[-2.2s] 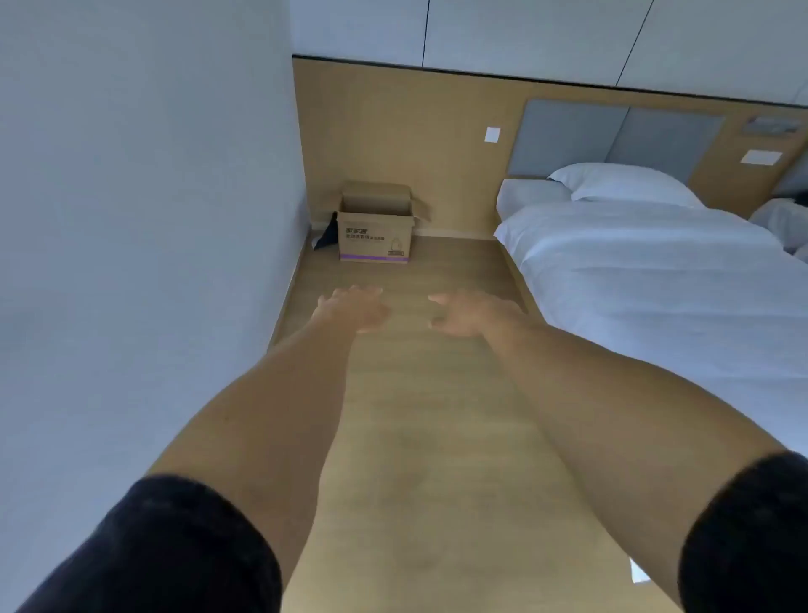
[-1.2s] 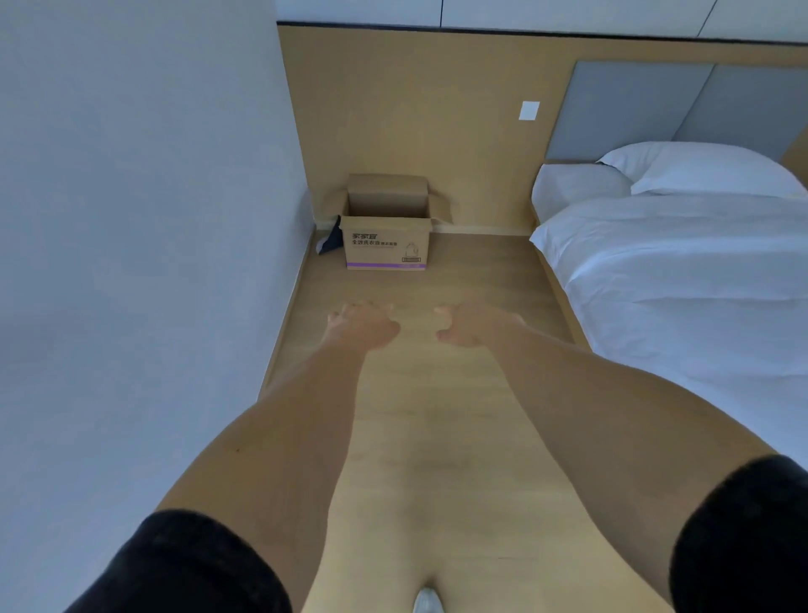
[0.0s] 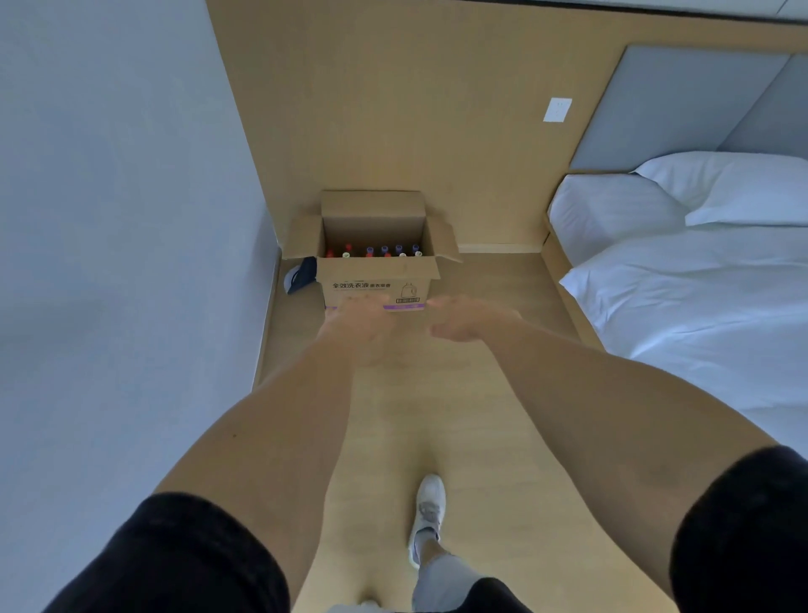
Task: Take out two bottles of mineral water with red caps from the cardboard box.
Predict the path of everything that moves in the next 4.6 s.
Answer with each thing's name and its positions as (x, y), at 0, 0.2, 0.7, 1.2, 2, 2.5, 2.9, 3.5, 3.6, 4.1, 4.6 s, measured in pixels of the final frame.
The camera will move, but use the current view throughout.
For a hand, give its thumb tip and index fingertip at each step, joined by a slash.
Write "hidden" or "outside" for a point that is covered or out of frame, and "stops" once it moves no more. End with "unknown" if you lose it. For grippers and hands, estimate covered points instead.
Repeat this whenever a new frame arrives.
left hand: (384, 319)/(387, 306) (382, 279)/(379, 270) (393, 215)/(389, 212) (375, 184)/(374, 185) (365, 173)/(364, 176) (375, 203)/(373, 204) (371, 236)/(368, 234) (370, 264)/(369, 258) (371, 266)/(369, 260) (372, 271)/(370, 264) (373, 253)/(366, 247)
right hand: (426, 330)/(430, 299) (420, 288)/(422, 263) (424, 221)/(425, 215) (407, 186)/(411, 180) (391, 175)/(392, 172) (391, 211)/(391, 207) (390, 242)/(390, 239) (386, 266)/(383, 257) (387, 266)/(385, 259) (388, 267)/(384, 262) (383, 252)/(381, 247)

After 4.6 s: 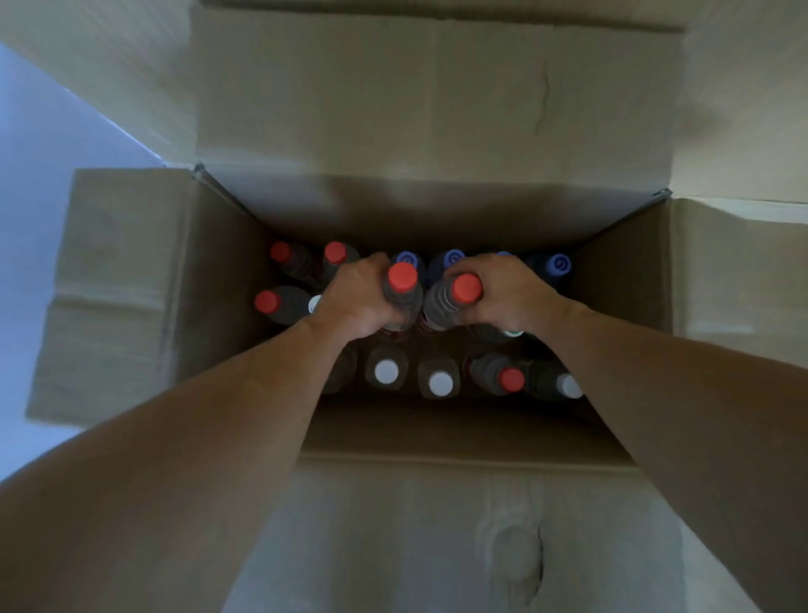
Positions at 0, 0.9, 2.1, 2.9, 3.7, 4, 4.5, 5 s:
red-capped mineral water bottle: (401, 294) (380, 208) hidden hidden hidden hidden hidden hidden
red-capped mineral water bottle: (449, 301) (519, 238) hidden hidden hidden hidden hidden hidden
left hand: (413, 318)/(393, 284) outside/(399, 98) unknown
right hand: (450, 324)/(445, 279) (555, 32)/(505, 126) unknown

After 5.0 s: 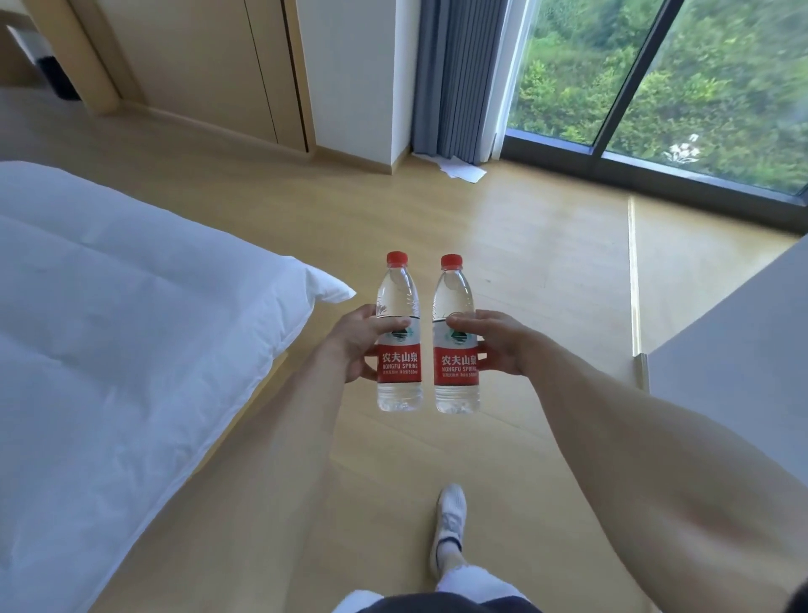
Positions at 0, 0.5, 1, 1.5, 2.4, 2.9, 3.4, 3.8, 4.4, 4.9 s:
red-capped mineral water bottle: (398, 334) (405, 235) (391, 174) (350, 138) (298, 82) (269, 71) (208, 57) (177, 48) (138, 31) (88, 23)
red-capped mineral water bottle: (454, 336) (450, 234) (422, 178) (380, 132) (322, 84) (292, 72) (231, 57) (199, 49) (157, 29) (107, 23)
left hand: (412, 324)/(403, 317) (415, 224)/(405, 222) (398, 164)/(389, 167) (355, 126)/(348, 133) (302, 73)/(294, 78) (273, 62)/(265, 67) (211, 49)/(203, 54) (179, 40)/(171, 45) (140, 23)/(131, 27) (90, 17)/(82, 21)
right hand: (444, 325)/(445, 327) (443, 222)/(441, 229) (416, 166)/(415, 176) (372, 122)/(375, 133) (316, 77)/(315, 85) (285, 64)/(285, 73) (224, 50)/(227, 60) (192, 41)/(193, 50) (149, 21)/(150, 30) (99, 16)/(103, 25)

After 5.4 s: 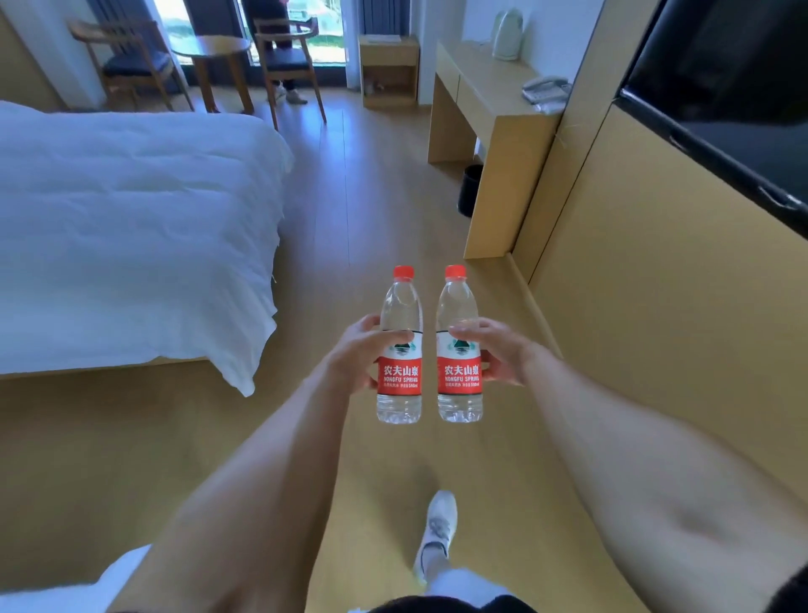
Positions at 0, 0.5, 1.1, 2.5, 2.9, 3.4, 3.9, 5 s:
red-capped mineral water bottle: (400, 346) (383, 234) (381, 174) (399, 82) (413, 69) (438, 50) (473, 41) (520, 39)
red-capped mineral water bottle: (458, 346) (423, 232) (412, 172) (419, 83) (431, 71) (450, 51) (487, 47) (528, 43)
left hand: (416, 342)/(402, 325) (393, 221)/(380, 220) (387, 166)/(380, 167) (403, 75)/(399, 80) (417, 63)/(416, 67) (440, 45)/(443, 48) (475, 37)/(479, 38) (512, 43)/(525, 36)
right hand: (445, 336)/(450, 331) (414, 220)/(415, 227) (405, 161)/(408, 170) (416, 74)/(417, 85) (428, 62)/(429, 73) (449, 43)/(451, 52) (486, 39)/(488, 48) (521, 45)/(533, 42)

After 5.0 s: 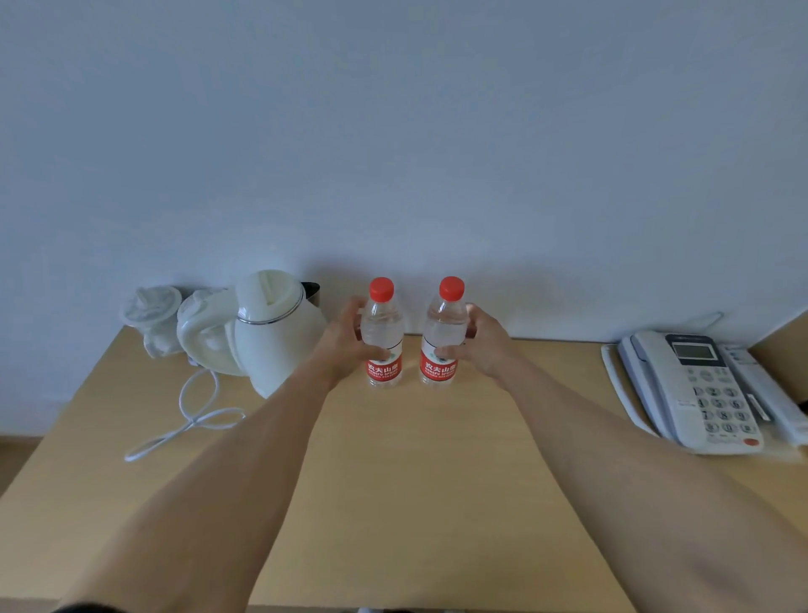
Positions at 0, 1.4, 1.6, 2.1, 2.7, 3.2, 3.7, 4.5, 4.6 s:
red-capped mineral water bottle: (384, 334) (387, 321) (384, 316) (381, 310) stops
red-capped mineral water bottle: (443, 334) (448, 340) (448, 340) (435, 324) (415, 306) stops
left hand: (382, 362)/(373, 313) (381, 319)/(389, 270) (375, 310)/(385, 264) (368, 304)/(381, 248) (357, 308)/(371, 256) stops
right hand: (438, 353)/(447, 319) (439, 339)/(454, 301) (438, 338)/(453, 303) (431, 323)/(441, 288) (413, 303)/(424, 270) (418, 304)/(426, 264) (430, 301)/(427, 255) (422, 300)/(426, 262) (421, 300)/(426, 263)

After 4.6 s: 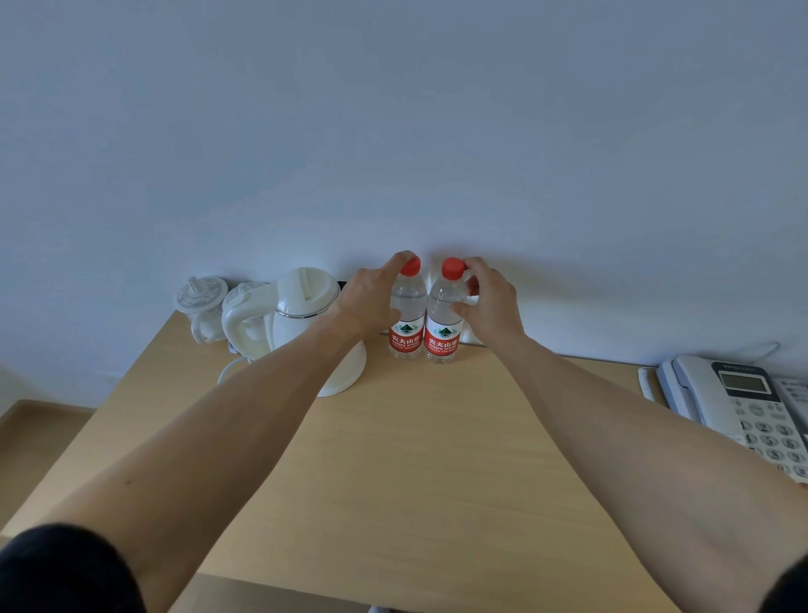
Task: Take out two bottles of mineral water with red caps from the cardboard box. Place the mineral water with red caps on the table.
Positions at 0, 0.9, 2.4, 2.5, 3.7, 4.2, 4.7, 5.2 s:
left hand: (393, 310)/(409, 257) (421, 261)/(410, 222) outside unknown
right hand: (453, 307)/(460, 271) (475, 287)/(480, 255) unknown

